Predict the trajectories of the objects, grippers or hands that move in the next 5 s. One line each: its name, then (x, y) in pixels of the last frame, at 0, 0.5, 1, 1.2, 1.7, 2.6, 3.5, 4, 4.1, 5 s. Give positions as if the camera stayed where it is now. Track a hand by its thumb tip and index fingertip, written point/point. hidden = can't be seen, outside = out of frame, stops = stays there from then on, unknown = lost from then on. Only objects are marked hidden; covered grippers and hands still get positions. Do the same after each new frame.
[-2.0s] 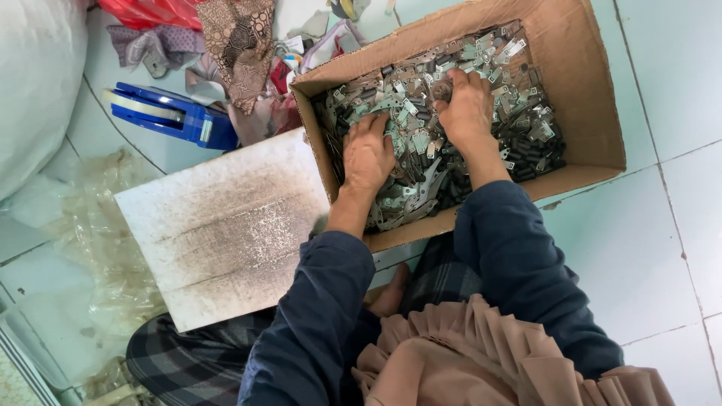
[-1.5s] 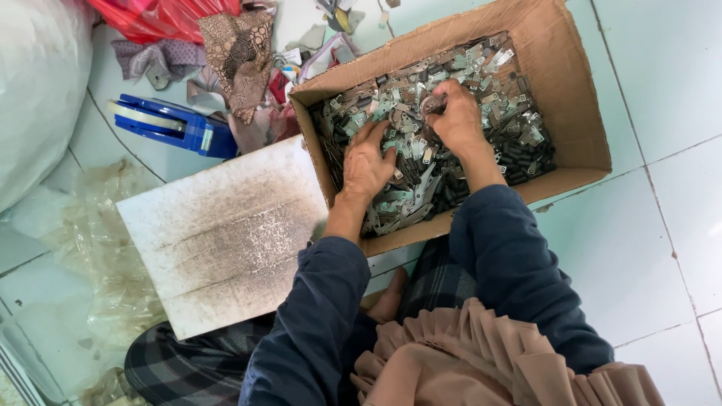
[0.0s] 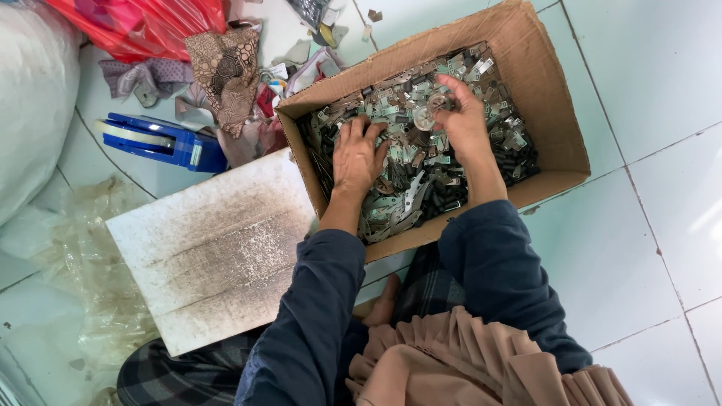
left hand: (384, 143)/(382, 124) (378, 136)/(382, 115) (367, 116)/(376, 108) (368, 125)/(375, 116) (374, 115)/(369, 95) (391, 200)/(379, 168) (366, 200)/(361, 192) (374, 195)/(366, 190) (372, 185)/(367, 180) (380, 181)/(387, 175)
right hand: (434, 117)/(437, 75) (440, 123)/(446, 69) (449, 110)/(451, 84) (448, 117)/(444, 91) (410, 112)/(413, 109) (474, 108)/(465, 99) (423, 118)/(418, 130) (404, 185)/(400, 174) (400, 189)/(391, 181) (408, 168)/(412, 175)

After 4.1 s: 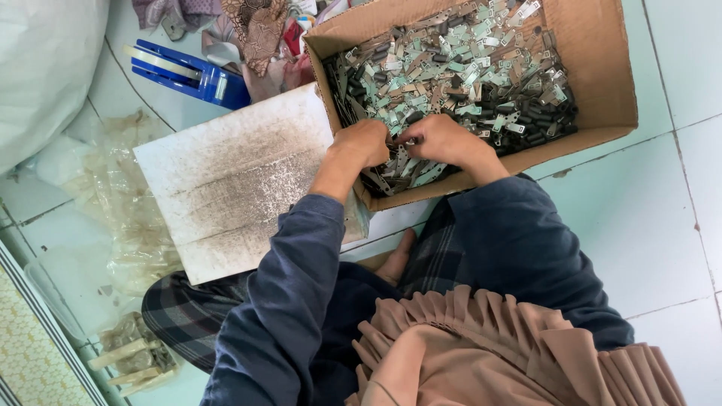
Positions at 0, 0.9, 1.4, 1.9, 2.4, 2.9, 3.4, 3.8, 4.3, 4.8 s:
dark round metal disc: hidden hidden hidden hidden hidden hidden hidden hidden (389, 150) (247, 123)
left hand: (380, 151)/(376, 146) (389, 146)/(397, 139) (374, 120)/(384, 107) (376, 132)/(384, 130) (390, 128)/(389, 116) (404, 134)/(405, 115) (409, 123)/(408, 111) (398, 139)/(399, 132) (358, 154)/(361, 140) (244, 169)/(245, 156)
right hand: (409, 155)/(401, 147) (418, 131)/(423, 139) (416, 129)/(410, 126) (389, 117)/(387, 125) (433, 137)/(435, 119) (433, 141)/(430, 131) (426, 143)/(430, 133) (424, 139)/(428, 132) (405, 130)/(404, 122) (267, 108)/(256, 94)

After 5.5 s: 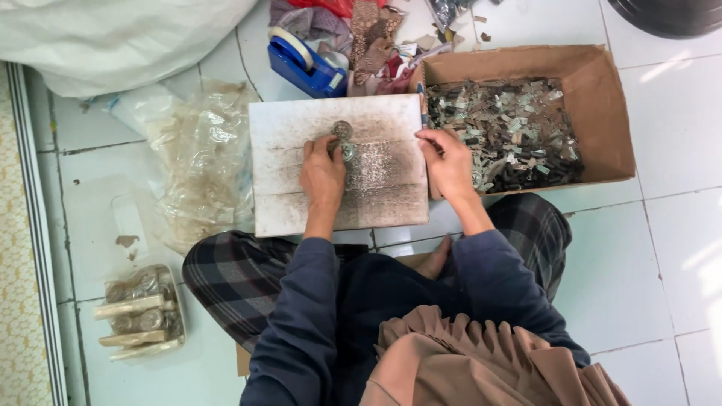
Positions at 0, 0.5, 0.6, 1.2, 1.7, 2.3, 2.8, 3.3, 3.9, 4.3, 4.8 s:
copper-colored round metal disc: hidden hidden hidden hidden hidden (431, 171) (384, 170) (335, 168) (343, 176) stops
silver round metal disc: hidden hidden hidden (455, 181) (459, 170) (468, 165) (467, 170) (386, 175) (361, 181) (347, 196) (341, 198)
left hand: (340, 152)/(335, 141) (439, 164)/(443, 163) (439, 168)/(438, 173) (441, 173)/(449, 163) (443, 175)/(449, 163) (429, 180)/(432, 161) (384, 179)/(383, 162) (333, 174)/(327, 158) (329, 185)/(329, 172) (333, 179)/(332, 165) (379, 169)/(384, 154)
right hand: (421, 144)/(417, 135) (457, 186)/(458, 174) (462, 183)/(460, 175) (465, 181)/(465, 174) (474, 169)/(473, 166) (480, 167)/(479, 150) (479, 170)/(474, 158) (393, 173)/(386, 159) (358, 178)/(350, 172) (351, 195)/(346, 187) (404, 167)/(404, 158)

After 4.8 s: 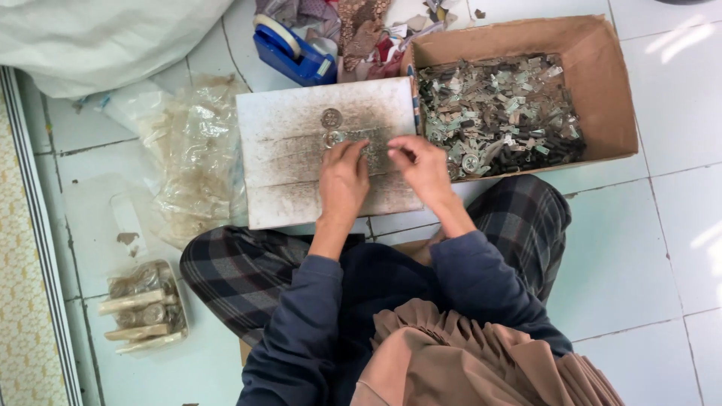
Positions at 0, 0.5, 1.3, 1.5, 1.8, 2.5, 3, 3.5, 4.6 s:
silver round metal disc: hidden hidden hidden (448, 147) (399, 132) (344, 133) stops
left hand: (363, 157)/(367, 141) (428, 154)/(429, 153) (439, 155)/(441, 154) (443, 148)/(445, 143) (385, 134)/(387, 129) (330, 113)/(330, 110) (373, 112)/(374, 102) (434, 163)/(436, 163) (348, 167)/(348, 156)
right hand: (390, 154)/(388, 144) (451, 166)/(451, 163) (439, 170)/(446, 163) (442, 158)/(452, 152) (406, 136)/(408, 128) (348, 135)/(346, 124) (393, 127)/(392, 116) (452, 170)/(451, 167) (388, 141)/(388, 132)

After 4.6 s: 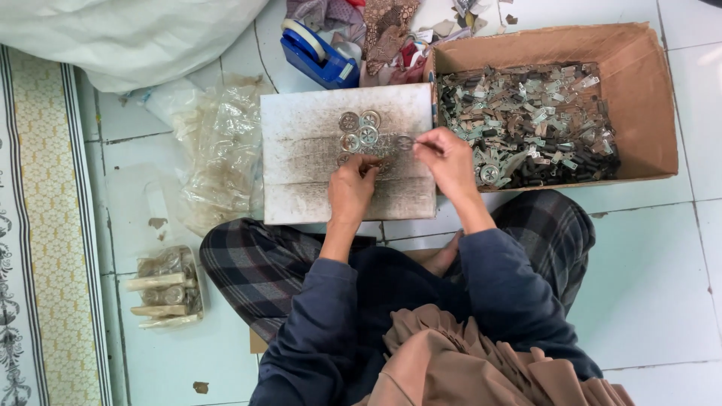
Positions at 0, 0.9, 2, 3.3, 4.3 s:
silver round metal disc: (402, 143) (373, 151) stops
left hand: (373, 172)/(375, 161) (358, 171)/(358, 162) (468, 179)/(472, 173) (482, 165)/(482, 161) (476, 170)/(476, 165)
right hand: (415, 148)/(416, 139) (380, 148)/(377, 143) (498, 184)/(494, 178) (498, 170)/(498, 161) (491, 173)/(491, 166)

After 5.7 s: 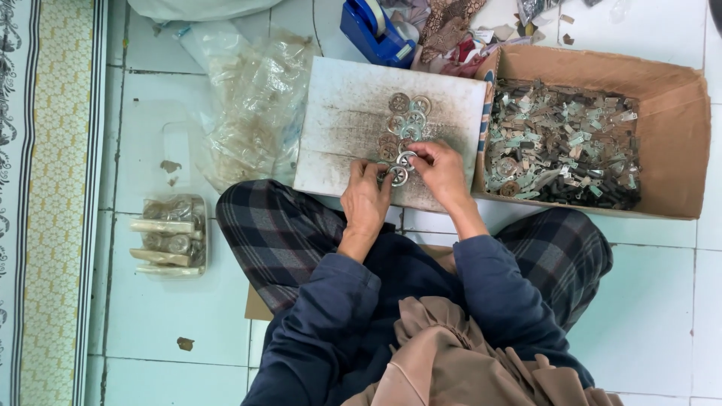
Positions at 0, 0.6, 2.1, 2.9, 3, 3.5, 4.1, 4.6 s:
small clear plastic bag: hidden hidden (232, 113) (334, 107) (316, 108) (312, 107) (332, 105) (267, 180)
left hand: (393, 177)/(385, 171) (252, 150)/(253, 145) (230, 151)/(224, 138) (315, 170)/(293, 122) (340, 178)/(313, 123) (235, 145)/(185, 131) (249, 146)/(258, 146) (244, 167)/(246, 172)
right hand: (409, 161)/(408, 147) (318, 136)/(309, 131) (243, 129)/(246, 128) (393, 77)/(361, 47) (369, 76)/(337, 53) (403, 69)/(349, 50) (406, 43)/(374, 20) (322, 123)/(327, 108)

